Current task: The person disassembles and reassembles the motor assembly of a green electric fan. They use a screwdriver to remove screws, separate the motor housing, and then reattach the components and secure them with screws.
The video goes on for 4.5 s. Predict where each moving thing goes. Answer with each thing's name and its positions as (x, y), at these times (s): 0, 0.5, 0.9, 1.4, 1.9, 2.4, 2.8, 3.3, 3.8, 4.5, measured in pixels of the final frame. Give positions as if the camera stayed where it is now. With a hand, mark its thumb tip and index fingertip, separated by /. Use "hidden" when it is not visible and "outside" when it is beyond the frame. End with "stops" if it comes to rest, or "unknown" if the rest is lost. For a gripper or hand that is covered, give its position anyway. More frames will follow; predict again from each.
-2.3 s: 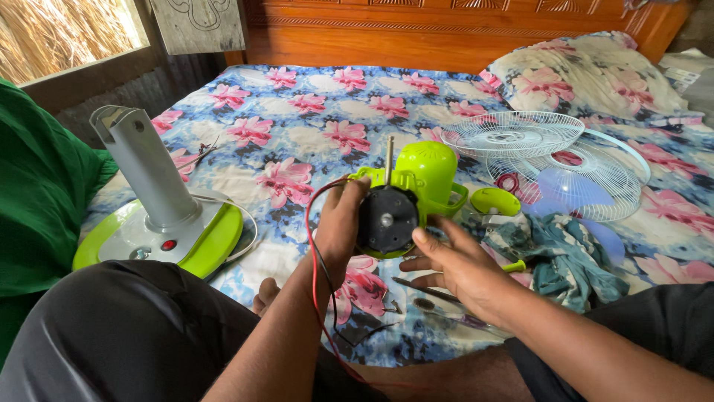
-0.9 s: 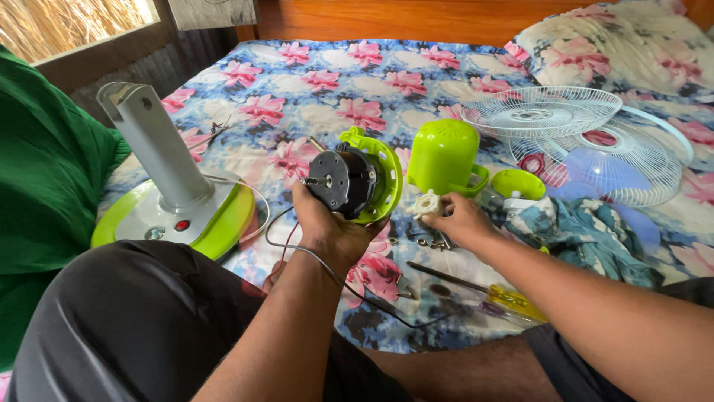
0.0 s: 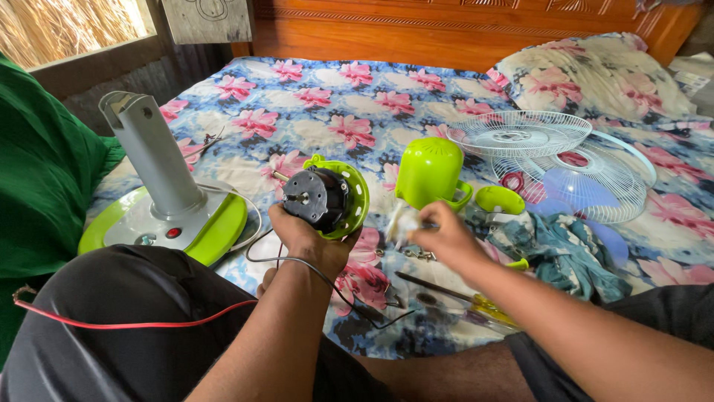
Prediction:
black fan motor with green plate and wires: (321, 198) (337, 198) (358, 200) (362, 201) (363, 203) (324, 199) stops
white plastic gearbox with teal tip: (403, 223) (471, 179) (461, 187) (439, 210) (452, 205) (455, 224) (443, 263) (444, 254) (438, 220) (464, 190)
left hand: (283, 201)/(315, 180) (293, 194)/(333, 179) (318, 186)/(352, 182) (325, 183)/(351, 183) (327, 185)/(346, 188) (282, 197)/(312, 180) (286, 197)/(314, 180) stops
right hand: (409, 234)/(419, 216) (485, 195)/(455, 187) (478, 191)/(449, 189) (458, 209)/(437, 212) (469, 202)/(457, 210) (469, 223)/(461, 210) (442, 256)/(442, 249) (454, 242)/(448, 241) (462, 225)/(450, 219) (477, 205)/(452, 196)

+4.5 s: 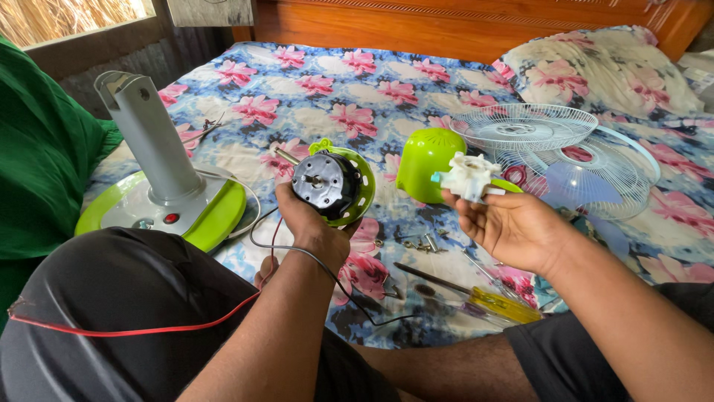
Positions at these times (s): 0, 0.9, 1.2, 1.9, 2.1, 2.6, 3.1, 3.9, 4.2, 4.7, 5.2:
black fan motor with green plate and wires: (330, 184) (370, 185) (381, 195) (382, 210) (385, 218) (386, 226) (388, 228) (391, 230) (385, 225) (396, 224) (428, 201)
white plastic gearbox with teal tip: (470, 178) (451, 174) (440, 174) (440, 187) (431, 187) (411, 204) (410, 208) (412, 207) (413, 209) (421, 195) (472, 174)
left hand: (289, 180)/(321, 166) (336, 167)/(360, 168) (352, 172)/(368, 183) (358, 181)/(364, 195) (368, 191)/(373, 206) (376, 188)/(378, 201) (378, 189)/(372, 201) (381, 188)/(372, 201) (376, 189)/(356, 200) (383, 173)/(384, 194) (374, 174)/(394, 182)
right hand: (483, 193)/(457, 183) (477, 175)/(461, 165) (467, 172)/(451, 154) (460, 184)/(457, 160) (450, 188)/(448, 163) (435, 215)/(421, 186) (428, 216)/(419, 188) (429, 213)/(426, 190) (432, 220)/(424, 194) (438, 199)/(436, 179) (488, 169)/(484, 180)

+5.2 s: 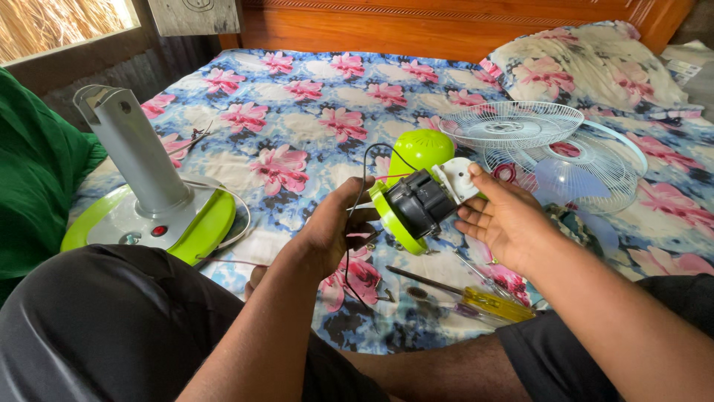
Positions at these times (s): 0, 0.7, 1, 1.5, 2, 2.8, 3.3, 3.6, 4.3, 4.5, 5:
black fan motor with green plate and wires: (415, 207) (407, 193) (402, 196) (407, 207) (402, 207) (398, 220) (408, 207) (405, 198) (394, 187) (381, 194) (355, 244)
white plastic gearbox with teal tip: (457, 179) (455, 177) (450, 189) (460, 200) (466, 197) (457, 204) (463, 193) (462, 188) (424, 201) (401, 202) (370, 208)
left hand: (360, 183)/(380, 189) (401, 219)/(397, 183) (396, 224)/(390, 179) (381, 201)/(383, 176) (373, 183)/(386, 183) (365, 160)/(373, 207) (307, 140)/(332, 177) (298, 200)/(275, 201) (430, 213)/(353, 158) (419, 212)/(343, 167) (361, 181)/(371, 221)
right hand: (473, 173)/(470, 184) (472, 175)/(465, 176) (465, 187)/(464, 189) (479, 169)/(435, 183) (509, 168)/(420, 188) (490, 170)/(406, 201) (494, 174)/(411, 200) (500, 165)/(412, 193) (455, 185)/(434, 165) (429, 187)/(408, 176) (408, 195)/(375, 202)

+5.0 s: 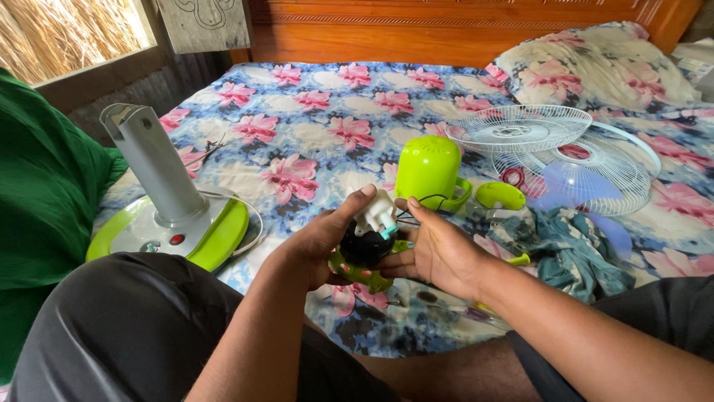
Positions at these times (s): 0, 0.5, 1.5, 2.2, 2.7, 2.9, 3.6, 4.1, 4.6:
black fan motor with green plate and wires: (364, 248) (361, 252) (342, 236) (345, 236) (352, 235) (348, 233) (326, 205) stops
white plastic gearbox with teal tip: (377, 213) (371, 222) (333, 200) (339, 201) (349, 199) (353, 200) (315, 170) (303, 170) (308, 170)
left hand: (368, 187)/(378, 226) (362, 199)/(367, 214) (316, 179)/(314, 208) (326, 179)/(339, 216) (334, 179)/(352, 219) (337, 182)/(335, 205) (309, 152)/(306, 188) (294, 153)/(296, 193) (299, 155)/(301, 192)
right hand: (414, 199)/(383, 207) (398, 218)/(383, 225) (455, 190)/(453, 185) (480, 288)/(478, 294) (420, 202)/(396, 224) (422, 203)/(389, 222) (444, 222)/(440, 223) (429, 267)/(422, 253) (459, 215)/(457, 217)

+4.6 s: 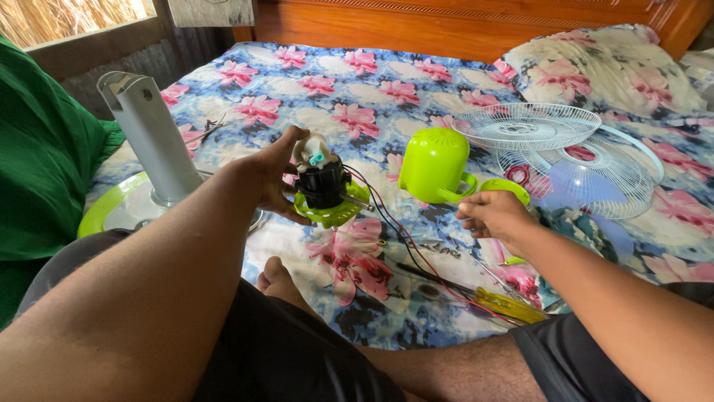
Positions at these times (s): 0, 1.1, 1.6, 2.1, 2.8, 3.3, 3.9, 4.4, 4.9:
teal patterned cloth: (575, 243) (583, 262) (641, 260) hidden hidden hidden hidden hidden hidden
grey plastic neck joint: (509, 217) (509, 217) (509, 217) (510, 216) (489, 212) (455, 229) stops
left hand: (306, 134)/(305, 173) (315, 133)/(314, 174) (316, 132)/(307, 173) (313, 132)/(305, 171) (317, 132)/(314, 174) stops
right hand: (464, 206)/(462, 209) (549, 253)/(553, 229) (636, 244)/(627, 241) (518, 224)/(521, 207) (506, 206)/(504, 218) (521, 246)/(525, 250) (533, 243)/(532, 244) (511, 234)/(517, 238) (478, 255)/(485, 259)

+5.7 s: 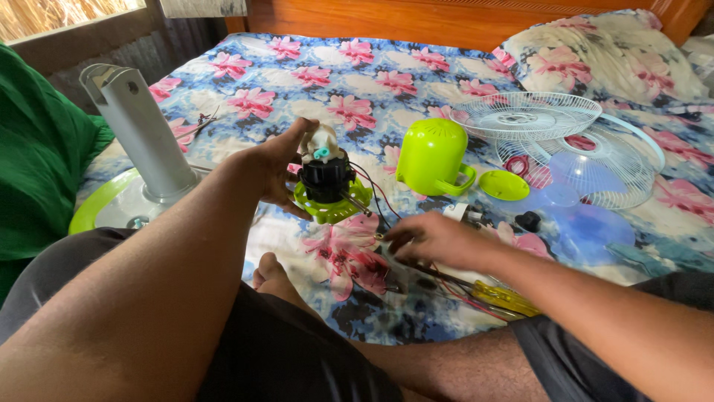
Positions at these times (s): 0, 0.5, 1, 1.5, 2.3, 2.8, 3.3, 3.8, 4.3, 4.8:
right hand: (401, 254)/(389, 244) (529, 226)/(522, 220) (501, 236)/(499, 233) (485, 238)/(488, 240) (507, 218)/(504, 218) (494, 228)/(496, 232) (418, 260)/(412, 259) (401, 250)/(386, 248) (399, 296)/(384, 277) (412, 291)/(416, 284)

